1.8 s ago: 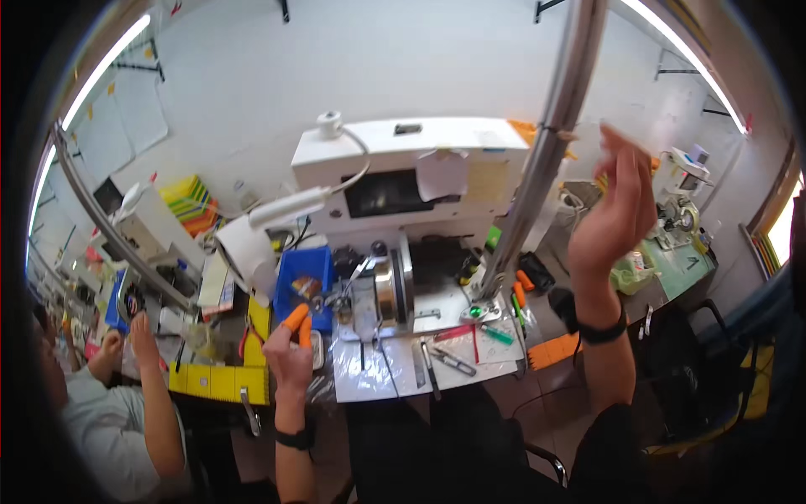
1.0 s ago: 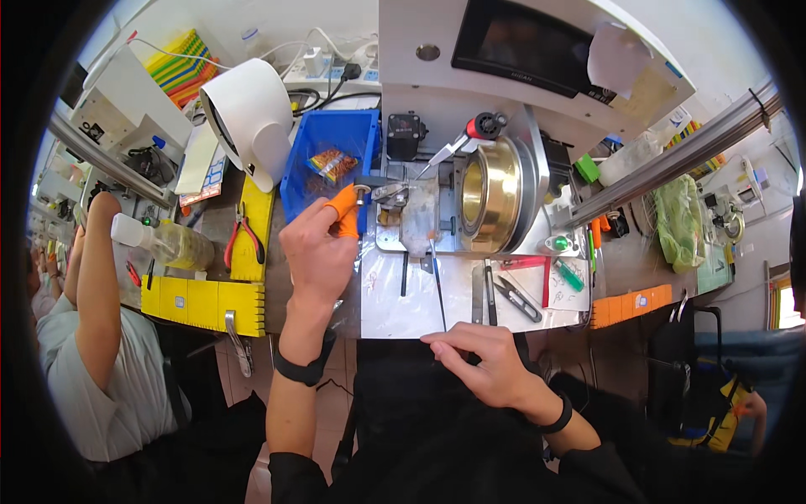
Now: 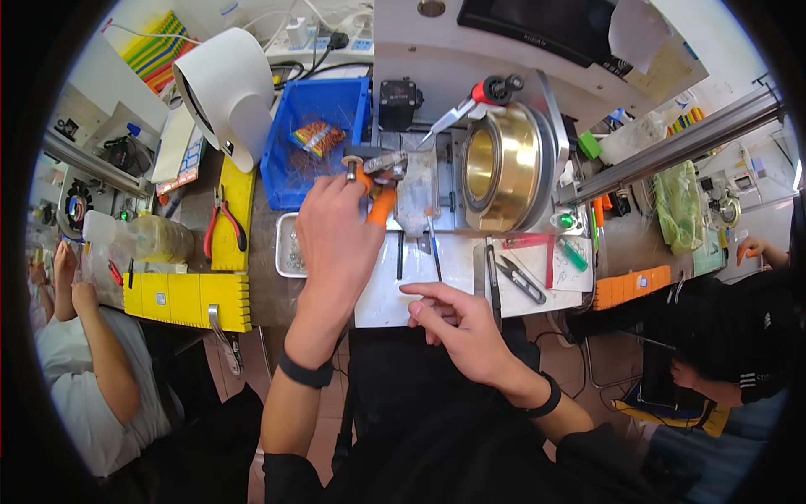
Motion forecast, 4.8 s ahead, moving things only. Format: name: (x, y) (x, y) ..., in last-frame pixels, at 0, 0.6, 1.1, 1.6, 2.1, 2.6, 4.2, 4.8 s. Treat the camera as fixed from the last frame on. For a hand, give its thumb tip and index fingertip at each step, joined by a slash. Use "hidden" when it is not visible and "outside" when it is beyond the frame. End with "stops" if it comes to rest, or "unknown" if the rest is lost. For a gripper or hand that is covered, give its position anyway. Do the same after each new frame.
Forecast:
left hand: (377, 202)/(362, 189) (384, 140)/(367, 76) (376, 147)/(371, 90) (395, 188)/(409, 134) (393, 159)/(414, 124) (495, 27)/(491, 89) (389, 123)/(407, 83) (392, 203)/(408, 185)
right hand: (414, 309)/(403, 291) (408, 320)/(396, 309) (404, 311)/(394, 304) (427, 165)/(410, 171) (417, 172)/(408, 178) (409, 180)/(402, 189) (411, 173)/(407, 170) (436, 273)/(430, 268)

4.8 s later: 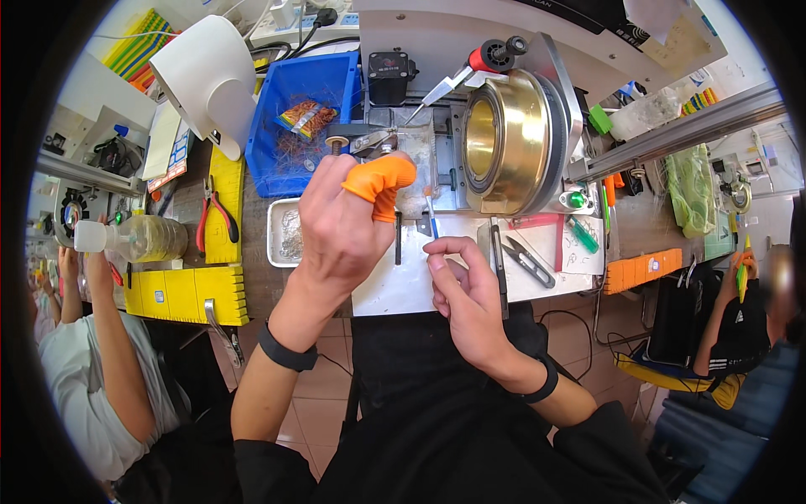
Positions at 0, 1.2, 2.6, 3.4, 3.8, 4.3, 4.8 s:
thin blue paintbrush: (435, 231) (439, 248) (457, 208) (438, 238) stops
left hand: (383, 185)/(398, 165) (377, 193)/(386, 181) (382, 189)/(384, 178) (381, 188)/(383, 178) (386, 185)/(385, 178) (380, 193)/(387, 184) (379, 188)/(383, 186)
right hand: (434, 258)/(429, 252) (459, 273)/(438, 249) (495, 245)/(466, 219) (469, 253)/(451, 228) (552, 242)/(553, 219) (572, 241)/(584, 207) (569, 242)/(583, 206)

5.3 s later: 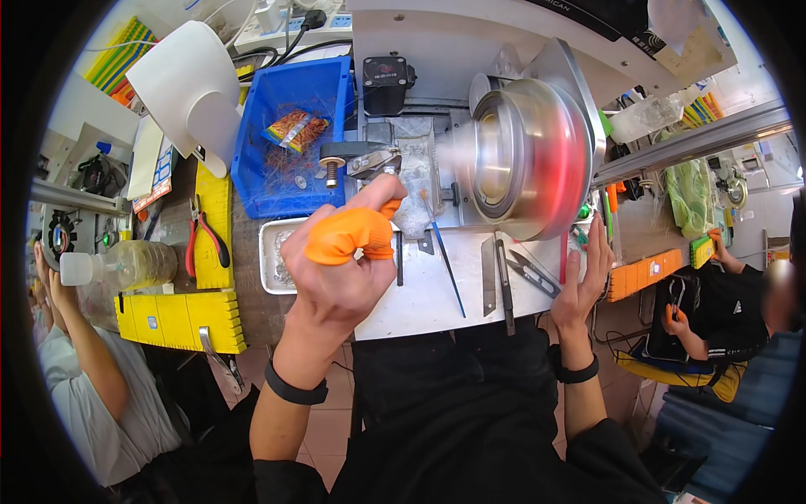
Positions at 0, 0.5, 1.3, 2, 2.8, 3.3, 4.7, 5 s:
left hand: (373, 215)/(377, 227) (379, 222)/(378, 231) (340, 163)/(346, 124) (337, 176)/(363, 136) (344, 172)/(366, 138) (343, 174)/(365, 140) (336, 180)/(361, 147) (338, 175)/(356, 143)

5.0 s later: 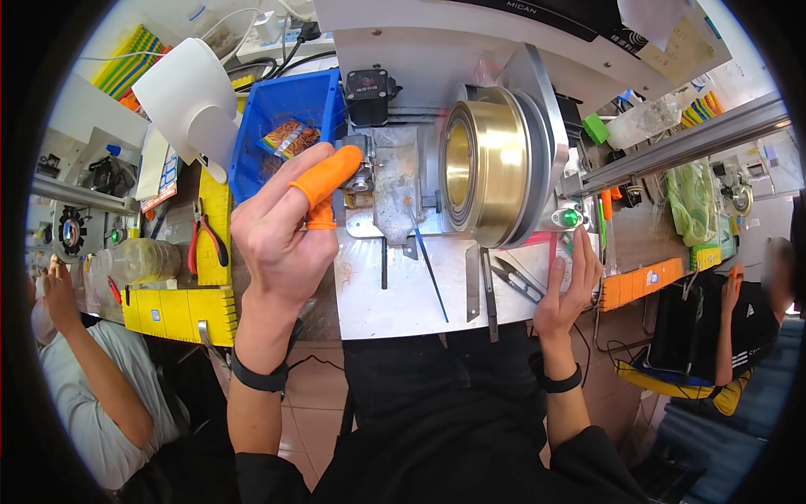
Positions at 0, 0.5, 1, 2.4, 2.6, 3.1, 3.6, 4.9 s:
left hand: (321, 184)/(335, 155) (316, 183)/(336, 155) (322, 187)/(333, 170) (323, 192)/(350, 156) (323, 192)/(350, 156) (321, 197)/(348, 157) (316, 194)/(344, 151) (331, 196)/(307, 147)

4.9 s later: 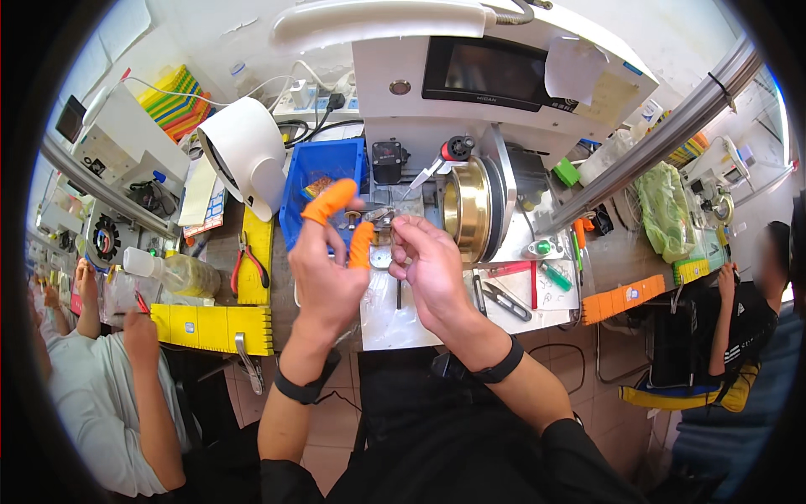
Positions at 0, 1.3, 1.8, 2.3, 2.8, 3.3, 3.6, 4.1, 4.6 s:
dark metal thread snips: (508, 300) (508, 300) (501, 294) (496, 309) (419, 240) (414, 238) (422, 362) (496, 309) (504, 308)
left hand: (363, 231)/(350, 196) (386, 225)/(394, 206) (379, 204)/(358, 192) (382, 192)/(348, 182) (385, 184)/(353, 174) (382, 184)/(348, 178) (309, 163)/(276, 163) (311, 201)/(304, 179) (322, 241)/(312, 217)
right hand: (400, 221)/(393, 222) (411, 227)/(405, 237) (509, 299)/(511, 286) (484, 315)/(480, 289) (409, 237)/(415, 212) (404, 237)/(407, 215) (422, 357)/(419, 333) (493, 304)/(495, 290) (421, 311)/(404, 291)

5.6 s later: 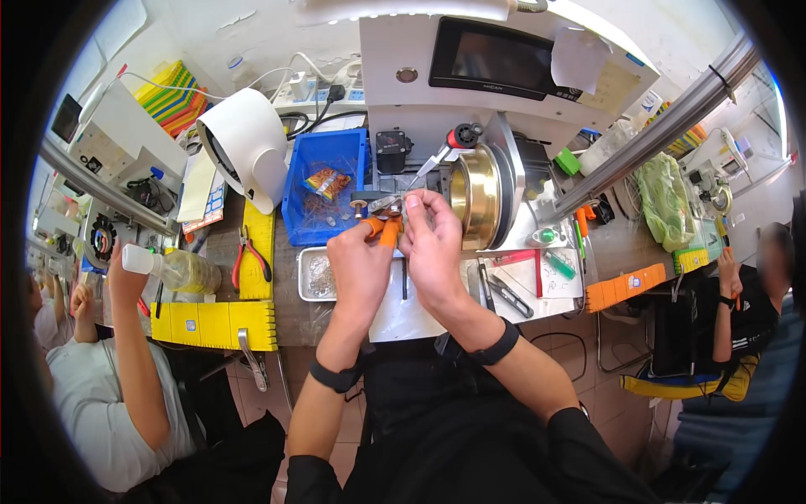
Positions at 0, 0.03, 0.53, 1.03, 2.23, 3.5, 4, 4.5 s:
white glue bottle with blue tip: hidden hidden hidden hidden hidden hidden (727, 205) (557, 279)
left hand: (391, 226)/(383, 223) (388, 230)/(379, 225) (384, 200)/(354, 169) (391, 200)/(383, 151) (405, 245)/(397, 212) (389, 255)/(366, 239) (388, 261)/(364, 245) (409, 261)/(376, 249)
right hand: (410, 194)/(405, 197) (412, 194)/(406, 197) (416, 194)/(410, 198) (417, 197)/(412, 196) (487, 153)/(482, 105) (637, 103)/(650, 108) (728, 195)/(717, 195) (587, 284)/(526, 260)

